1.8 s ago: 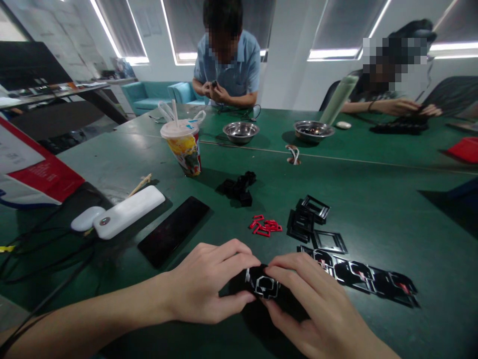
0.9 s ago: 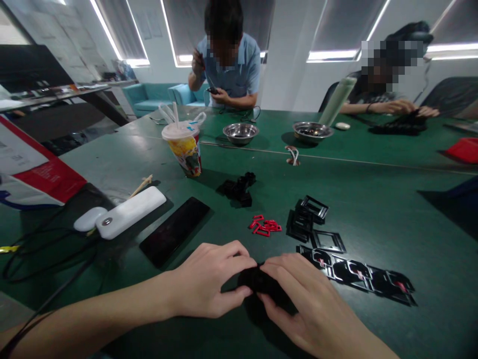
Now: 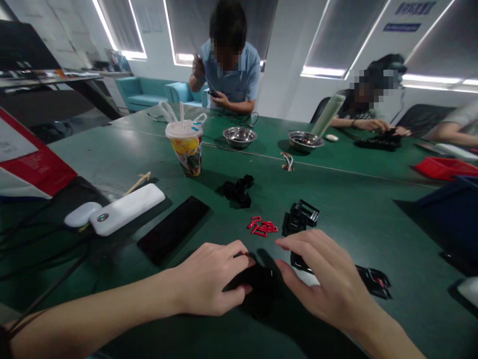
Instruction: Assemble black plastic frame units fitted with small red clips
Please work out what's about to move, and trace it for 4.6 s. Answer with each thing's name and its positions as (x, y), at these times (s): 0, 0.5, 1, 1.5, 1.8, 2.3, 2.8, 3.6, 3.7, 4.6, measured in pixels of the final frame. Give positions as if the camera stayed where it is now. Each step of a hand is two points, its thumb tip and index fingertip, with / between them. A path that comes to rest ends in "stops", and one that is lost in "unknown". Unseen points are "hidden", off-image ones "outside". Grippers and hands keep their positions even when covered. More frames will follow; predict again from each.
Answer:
small red clip: hidden hidden hidden hidden (268, 226) (272, 225) (274, 236) (276, 261) (270, 264) (262, 264)
left hand: (247, 287)/(253, 270) (249, 295)/(252, 268) (249, 293)/(253, 273) (250, 293)/(252, 272) (250, 293)/(252, 272) (248, 291)/(253, 272) (248, 293)/(253, 271) (253, 285)/(258, 266) (250, 273)/(257, 264) (247, 264)/(252, 266)
right hand: (281, 257)/(276, 247) (277, 219)/(273, 215) (274, 226)/(271, 221) (273, 228)/(271, 225) (273, 228)/(272, 226) (276, 228)/(276, 226) (281, 238)/(281, 235) (283, 264)/(280, 260) (280, 266)/(277, 263) (269, 274)/(266, 260)

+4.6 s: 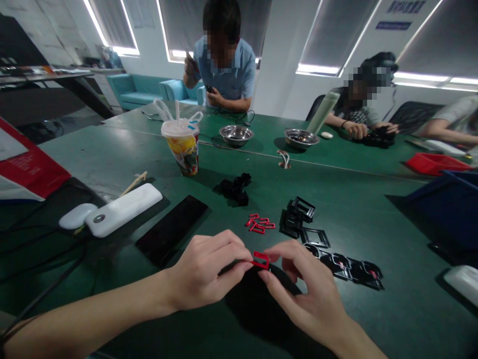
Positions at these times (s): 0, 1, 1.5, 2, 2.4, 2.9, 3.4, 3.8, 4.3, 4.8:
black plastic frame unit with insert: (249, 271) (251, 273) (257, 277) (260, 283) (259, 284) stops
small red clip: (261, 260) (261, 265) (279, 269) (280, 279) (271, 283) (265, 283) (264, 283) stops
left hand: (246, 261)/(251, 263) (250, 270)/(255, 271) (252, 292)/(257, 261) (248, 292)/(256, 272) (249, 293)/(253, 273) stops
right hand: (267, 269)/(264, 256) (264, 269)/(262, 260) (283, 272)/(279, 263) (286, 280)/(279, 272) (278, 284)/(270, 277) (275, 284)/(265, 277) (272, 285)/(262, 276) (269, 284)/(260, 275) stops

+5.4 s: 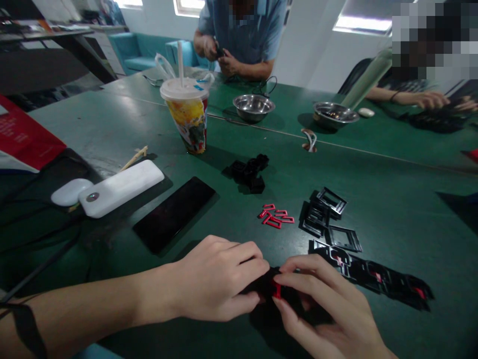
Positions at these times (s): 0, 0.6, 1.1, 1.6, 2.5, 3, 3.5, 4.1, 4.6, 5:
black plastic frame unit with insert: (268, 284) (268, 284) (268, 284) (268, 282) (271, 285) (279, 287) (285, 291) (313, 287) (364, 261) (394, 242)
small red clip: (277, 289) (276, 287) (276, 287) (275, 287) (278, 288) (289, 292) (294, 297) (322, 295) (374, 266) (406, 247)
left hand: (260, 294)/(264, 274) (259, 291)/(264, 274) (258, 292)/(263, 274) (258, 292)/(263, 276) (259, 291)/(269, 272) (263, 291)/(268, 271) (270, 296)/(274, 275) (264, 284)/(268, 276) (264, 286)/(264, 283) (262, 280)/(265, 281)
right hand: (284, 294)/(276, 283) (281, 295)/(275, 280) (283, 294)/(277, 280) (283, 291)/(276, 285) (280, 294)/(273, 276) (290, 298)/(287, 271) (297, 300)/(291, 277) (325, 297)/(320, 274) (364, 265)/(364, 245) (392, 249)/(394, 233)

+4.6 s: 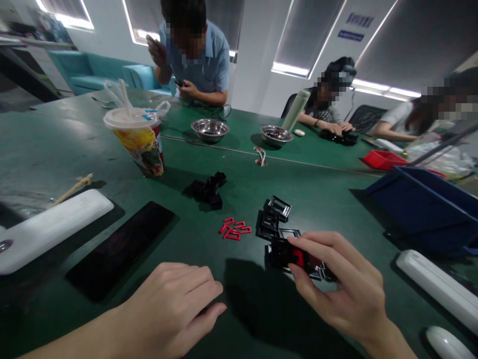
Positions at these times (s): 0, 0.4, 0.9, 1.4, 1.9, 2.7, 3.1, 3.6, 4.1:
black plastic frame unit with insert: (290, 255) (308, 235) (322, 229) (326, 239) (324, 245) stops
small red clip: (298, 257) (317, 237) (328, 231) (332, 238) (332, 243) stops
left hand: (221, 301)/(223, 298) (219, 295)/(224, 296) (216, 290)/(222, 296) (217, 290)/(221, 294) (217, 289)/(221, 290) (216, 287)/(221, 288) (217, 288)/(224, 283) stops
right hand: (296, 258)/(291, 241) (314, 240)/(311, 227) (324, 233)/(322, 224) (325, 237)/(324, 231) (328, 243)/(325, 237) (327, 231)/(326, 226) (306, 228)/(301, 228) (295, 230)/(289, 229) (295, 228)/(290, 230)

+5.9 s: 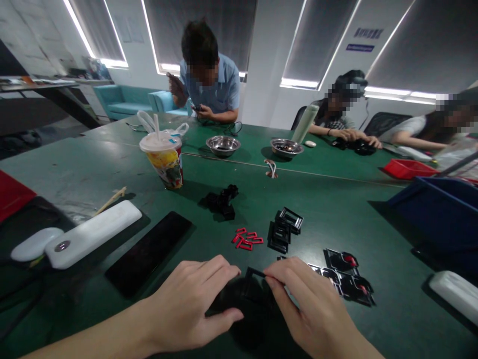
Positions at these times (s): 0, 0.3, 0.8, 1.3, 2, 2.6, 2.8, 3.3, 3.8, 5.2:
black rectangular plastic frame: (258, 286) (245, 295) (245, 298) (242, 295) (243, 296) (243, 295) (242, 295) (243, 295) (242, 294) (244, 298)
small black plastic insert: hidden hidden hidden hidden hidden hidden hidden (228, 209) (234, 213) (221, 275)
left hand: (235, 308)/(240, 282) (234, 312)/(242, 279) (231, 308)/(240, 285) (228, 308)/(236, 284) (231, 268)/(234, 262) (232, 215)/(233, 205) (230, 215)/(232, 208) (229, 217)/(232, 209) (232, 220)/(239, 201) (216, 284)/(232, 265)
right hand: (276, 278)/(265, 280) (263, 284)/(253, 291) (260, 284)/(250, 290) (253, 310)/(246, 284) (248, 312)/(246, 286) (249, 314)/(247, 288) (250, 315)/(247, 289) (250, 313)/(247, 288) (252, 315)/(247, 288) (255, 295)/(247, 276)

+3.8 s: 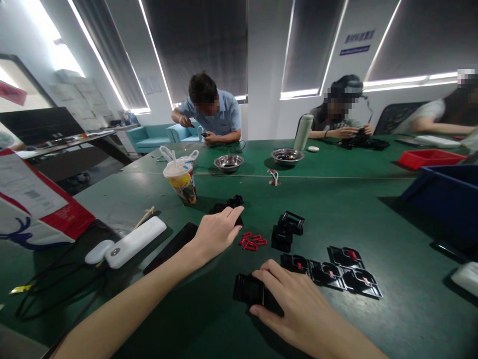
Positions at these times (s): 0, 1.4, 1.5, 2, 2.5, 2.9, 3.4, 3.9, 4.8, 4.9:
black rectangular plastic frame: (249, 289) (246, 286) (246, 286) (246, 284) (251, 285) (251, 282) (252, 280) (258, 284) stops
small black plastic insert: (238, 220) (227, 268) (225, 268) (225, 277) (228, 281) (230, 282) (228, 279) (231, 281) stops
left hand: (238, 226)/(242, 209) (224, 277)/(235, 259) (223, 277)/(232, 264) (224, 283)/(234, 275) (228, 289)/(241, 269) (230, 294)/(242, 268) (226, 276)/(228, 274) (227, 278)/(232, 276) (230, 289)/(236, 276) (230, 289)/(236, 276)
right hand: (259, 308)/(253, 284) (255, 283)/(249, 269) (249, 282)/(244, 273) (252, 288)/(241, 276) (261, 289)/(248, 275) (255, 291)/(249, 273) (260, 283)/(254, 281) (268, 302)/(259, 280) (273, 298)/(267, 281) (274, 298)/(268, 283)

